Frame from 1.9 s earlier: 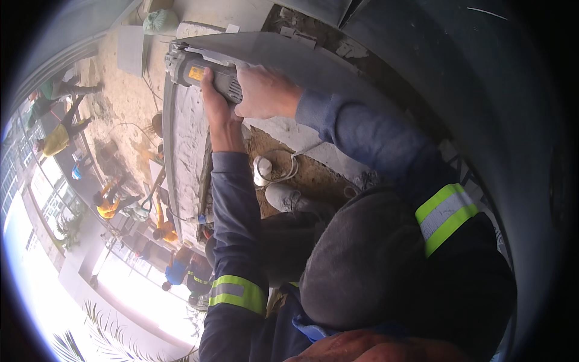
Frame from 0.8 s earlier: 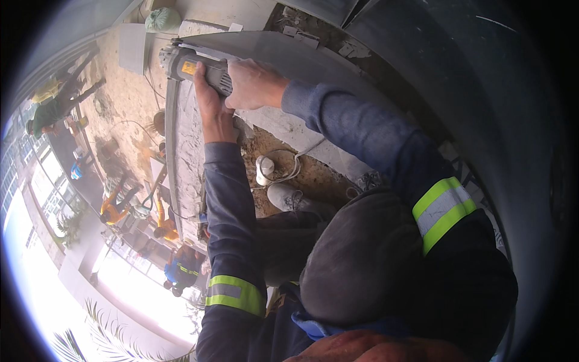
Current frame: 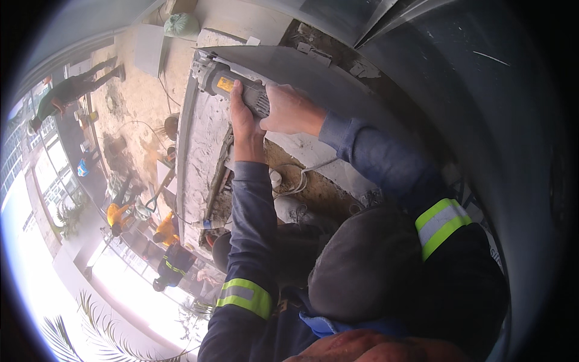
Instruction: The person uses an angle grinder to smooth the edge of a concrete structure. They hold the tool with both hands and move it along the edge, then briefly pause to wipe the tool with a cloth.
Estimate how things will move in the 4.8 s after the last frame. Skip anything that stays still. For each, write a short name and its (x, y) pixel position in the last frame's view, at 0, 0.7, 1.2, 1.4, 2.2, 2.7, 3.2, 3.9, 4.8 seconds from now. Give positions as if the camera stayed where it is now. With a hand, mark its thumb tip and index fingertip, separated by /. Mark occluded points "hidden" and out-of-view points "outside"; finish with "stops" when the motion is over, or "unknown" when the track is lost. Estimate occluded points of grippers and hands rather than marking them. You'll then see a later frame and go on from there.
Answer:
gray angle grinder with yellow label: (231, 86) (225, 83) (219, 81) (217, 80) (228, 83) (227, 79) (218, 79) (214, 79) (229, 85)
left hand: (233, 84)/(251, 78) (229, 80)/(242, 76) (224, 77)/(236, 72) (220, 75)/(233, 69) (234, 79)/(245, 76) (232, 75)/(243, 72) (222, 76)/(234, 69) (216, 75)/(232, 70) (232, 81)/(250, 76)
right hand: (265, 124)/(272, 100) (257, 119)/(263, 90) (249, 117)/(255, 94) (244, 115)/(252, 91) (261, 122)/(267, 94) (259, 114)/(265, 88) (247, 114)/(254, 88) (242, 118)/(250, 91) (260, 124)/(269, 98)

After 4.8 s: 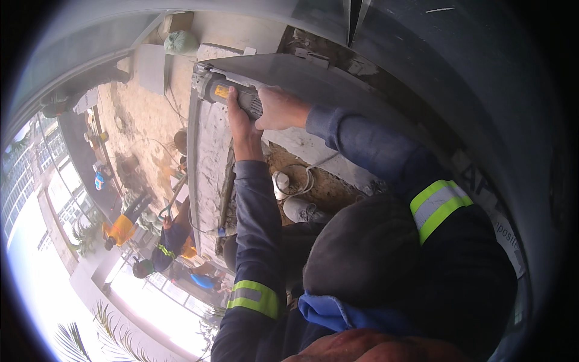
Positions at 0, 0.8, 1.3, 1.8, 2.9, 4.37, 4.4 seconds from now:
gray angle grinder with yellow label: (227, 93) (223, 91) (218, 90) (214, 90) (216, 90) (222, 91) (222, 90)
left hand: (229, 90)/(245, 83) (227, 86)/(238, 82) (222, 85)/(232, 79) (216, 85)/(230, 77) (217, 84)/(232, 77) (226, 86)/(236, 83) (225, 86)/(236, 83)
right hand: (259, 126)/(265, 101) (254, 119)/(257, 93) (249, 119)/(252, 97) (245, 117)/(250, 104) (247, 120)/(255, 109) (253, 117)/(258, 95) (252, 117)/(257, 94)

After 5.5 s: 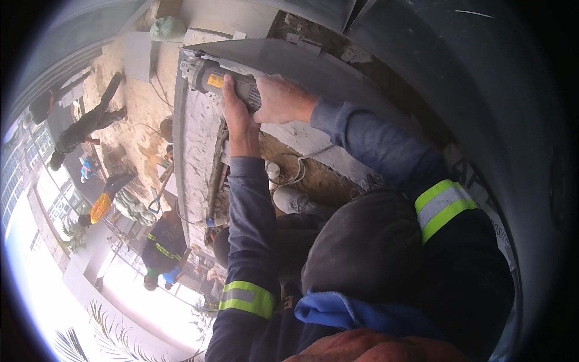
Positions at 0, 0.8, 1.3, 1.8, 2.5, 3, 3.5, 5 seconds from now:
gray angle grinder with yellow label: (222, 81) (219, 80) (215, 78) (209, 76) (208, 76) (209, 74) (217, 75) (210, 77)
left hand: (225, 78)/(240, 71) (222, 76)/(235, 70) (216, 75)/(232, 68) (213, 71)/(227, 66) (211, 71)/(224, 66) (212, 69)/(224, 65) (221, 71)/(232, 67) (214, 72)/(226, 68)
right hand: (259, 116)/(264, 93) (258, 110)/(261, 91) (250, 109)/(254, 93) (244, 107)/(249, 86) (241, 107)/(247, 85) (243, 102)/(246, 85) (251, 103)/(256, 82) (245, 104)/(249, 88)

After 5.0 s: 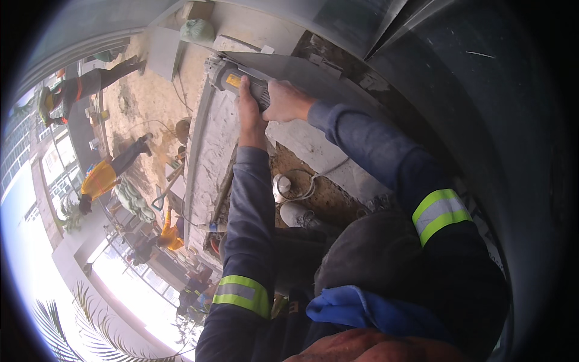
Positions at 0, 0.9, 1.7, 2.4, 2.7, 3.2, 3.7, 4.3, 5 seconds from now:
gray angle grinder with yellow label: (239, 82) (236, 81) (250, 88) (250, 89) (246, 85) (246, 86) (260, 94) (254, 90) (243, 85)
left hand: (243, 78)/(254, 77) (240, 76)/(253, 74) (255, 84)/(267, 82) (254, 85)/(266, 83) (249, 81)/(262, 80) (251, 81)/(263, 79) (265, 89)/(277, 87) (257, 85)/(271, 83) (250, 83)/(265, 77)
right hand: (269, 114)/(274, 99) (262, 114)/(271, 99) (282, 124)/(288, 104) (283, 124)/(287, 106) (276, 119)/(281, 102) (278, 121)/(284, 105) (293, 131)/(299, 109) (291, 124)/(295, 101) (280, 117)/(279, 90)

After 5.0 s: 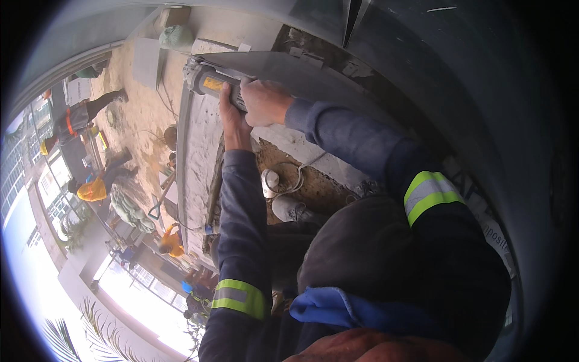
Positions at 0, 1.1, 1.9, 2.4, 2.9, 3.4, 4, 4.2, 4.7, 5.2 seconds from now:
gray angle grinder with yellow label: (218, 85) (239, 95) (245, 97) (241, 96) (233, 91) (230, 89) (250, 99) (250, 101) (254, 103) (249, 100)
left hand: (224, 83)/(240, 75) (245, 94)/(265, 85) (250, 97)/(275, 90) (249, 95)/(269, 88) (239, 88)/(258, 79) (236, 85)/(252, 78) (254, 96)/(278, 88) (255, 98)/(280, 90) (260, 100)/(280, 90) (253, 97)/(277, 87)
right hand: (257, 112)/(254, 86) (279, 123)/(279, 94) (285, 129)/(283, 102) (283, 125)/(280, 99) (274, 119)/(271, 100) (271, 118)/(270, 90) (293, 128)/(290, 102) (294, 130)/(290, 102) (298, 131)/(295, 103) (294, 127)/(291, 103)

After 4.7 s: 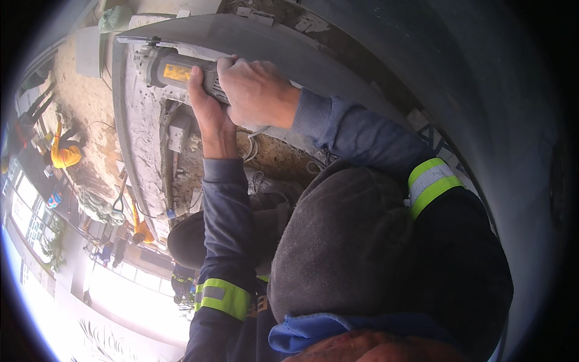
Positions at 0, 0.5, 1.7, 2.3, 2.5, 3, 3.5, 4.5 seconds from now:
gray angle grinder with yellow label: (186, 74) (180, 72) (154, 64) (171, 67) (176, 68) (182, 69) (170, 67) (158, 58)
left hand: (193, 70)/(218, 54) (185, 68)/(214, 51) (158, 60)/(175, 45) (178, 62)/(201, 47) (181, 63)/(208, 47) (189, 64)/(217, 49) (176, 62)/(200, 48) (166, 53)/(178, 46)
right hand: (242, 98)/(236, 66) (237, 94)/(231, 67) (201, 84)/(196, 63) (225, 92)/(220, 67) (231, 88)/(226, 67) (240, 96)/(235, 70) (224, 90)/(220, 63) (202, 81)/(201, 53)

